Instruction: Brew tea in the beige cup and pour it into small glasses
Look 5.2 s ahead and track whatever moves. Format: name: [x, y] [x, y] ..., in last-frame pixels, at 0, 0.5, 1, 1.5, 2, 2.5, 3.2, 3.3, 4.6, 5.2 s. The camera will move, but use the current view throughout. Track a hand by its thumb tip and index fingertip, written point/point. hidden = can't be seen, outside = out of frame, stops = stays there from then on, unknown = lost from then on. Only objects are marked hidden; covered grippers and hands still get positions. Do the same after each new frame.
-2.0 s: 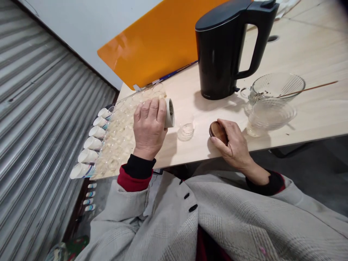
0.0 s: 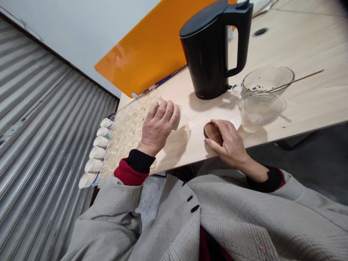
beige ceramic cup: [171, 116] [171, 116] [171, 116] [172, 116] [172, 116] [174, 115] [173, 115] [173, 115] [149, 125] [177, 148]
round wooden lid: [213, 133] [212, 134] [212, 134] [212, 134] [212, 134] [212, 134] [212, 134] [212, 134] [213, 134] [204, 130]
left hand: [171, 118]/[180, 106] [170, 120]/[180, 105] [171, 119]/[181, 105] [171, 119]/[180, 105] [172, 119]/[182, 105] [173, 118]/[183, 104] [172, 118]/[183, 105] [172, 118]/[184, 105] [169, 134]/[138, 116] [190, 161]/[169, 138]
right hand: [205, 140]/[209, 121] [205, 140]/[209, 121] [205, 140]/[209, 121] [205, 140]/[209, 121] [204, 140]/[208, 121] [204, 140]/[208, 121] [204, 140]/[208, 122] [204, 140]/[208, 122] [206, 139]/[209, 122] [201, 137]/[200, 118]

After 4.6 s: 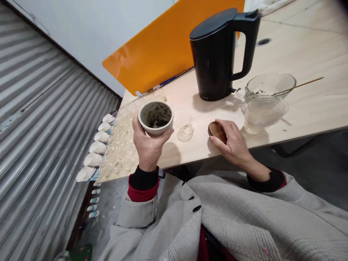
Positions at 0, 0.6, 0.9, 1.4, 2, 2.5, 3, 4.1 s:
beige ceramic cup: [156, 120] [181, 145] [183, 148] [185, 143] [188, 144] [188, 146] [188, 145] [190, 148]
round wooden lid: [217, 133] [210, 128] stops
long golden spoon: [291, 88] [291, 88] [291, 88] [291, 88] [291, 89] [252, 111] [204, 137] [190, 148]
left hand: [174, 130]/[146, 110] [193, 158]/[173, 134] [194, 161]/[173, 136] [196, 155]/[175, 132] [199, 158]/[178, 133] [199, 161]/[178, 134] [201, 159]/[178, 133] [203, 164]/[178, 137]
right hand: [210, 138]/[213, 122] [206, 135]/[205, 116] [205, 134]/[210, 120] [239, 123]/[247, 100] [302, 82]/[302, 86] unknown

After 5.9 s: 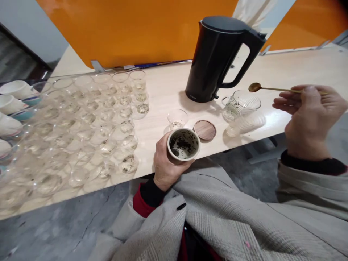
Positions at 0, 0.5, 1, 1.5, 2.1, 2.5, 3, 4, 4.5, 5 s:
beige ceramic cup: [183, 146] [183, 146] [188, 152] [184, 146] [180, 149] [176, 152] [176, 153] [169, 94] [167, 95] [166, 95]
round wooden lid: [204, 130] [204, 130] [204, 130] [202, 131] [197, 141] [180, 144] [179, 145] [169, 81] [167, 84] [166, 85]
long golden spoon: [285, 90] [255, 104] [260, 106] stops
left hand: [193, 158]/[172, 133] [194, 159]/[171, 134] [200, 167]/[176, 139] [195, 160]/[172, 135] [196, 160]/[173, 134] [194, 157]/[172, 134] [194, 159]/[173, 134] [183, 151]/[172, 133] [179, 150]/[172, 133] [181, 137]/[170, 119]
right hand: [299, 89]/[292, 91] [265, 94]/[267, 101] [228, 142]/[227, 127] [196, 137]/[198, 122] [192, 153]/[190, 123] [176, 155]/[173, 132] [172, 162]/[171, 133] [164, 89]/[165, 77] [163, 92]/[161, 80] [165, 84]/[165, 70]

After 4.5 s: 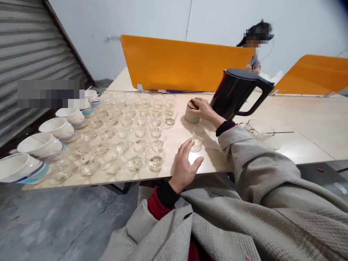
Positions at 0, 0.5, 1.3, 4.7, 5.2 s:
black electric kettle: [234, 94] [234, 94] [234, 94] [263, 154] [258, 149]
left hand: [201, 158]/[196, 142] [201, 149]/[193, 132] [198, 150]/[192, 132] [251, 176]/[241, 158] [241, 168]/[237, 154]
right hand: [189, 110]/[188, 102] [193, 105]/[194, 95] [218, 152]/[212, 150] unknown

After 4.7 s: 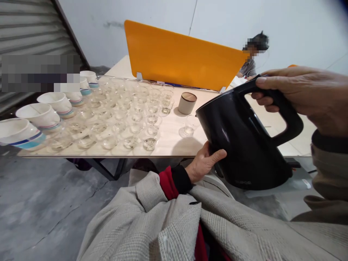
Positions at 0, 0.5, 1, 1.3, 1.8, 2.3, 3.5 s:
black electric kettle: [242, 138] [236, 134] [236, 133] [236, 133] stops
left hand: [228, 149]/[224, 141] [221, 143]/[222, 138] [222, 141]/[221, 138] [222, 141]/[221, 139] [222, 141]/[221, 139] [220, 140]/[219, 139] [219, 140]/[219, 142]

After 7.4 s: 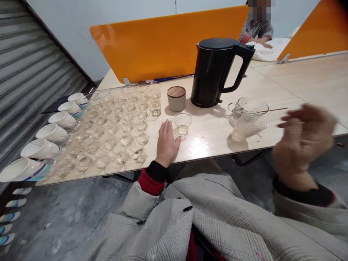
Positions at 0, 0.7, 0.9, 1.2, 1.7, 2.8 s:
stack of clear plastic cups: [249, 127] [249, 127] [249, 127] [240, 124] [242, 118] [248, 118]
left hand: [178, 137]/[172, 121] [178, 136]/[171, 124] [179, 136]/[171, 125] [178, 136]/[169, 126] [178, 136]/[168, 126] [189, 141]/[170, 129]
right hand: [278, 118]/[290, 103] [237, 129]/[241, 115] [236, 130]/[239, 123] [238, 128]/[241, 127] [241, 124]/[243, 123] [191, 136]/[195, 118]

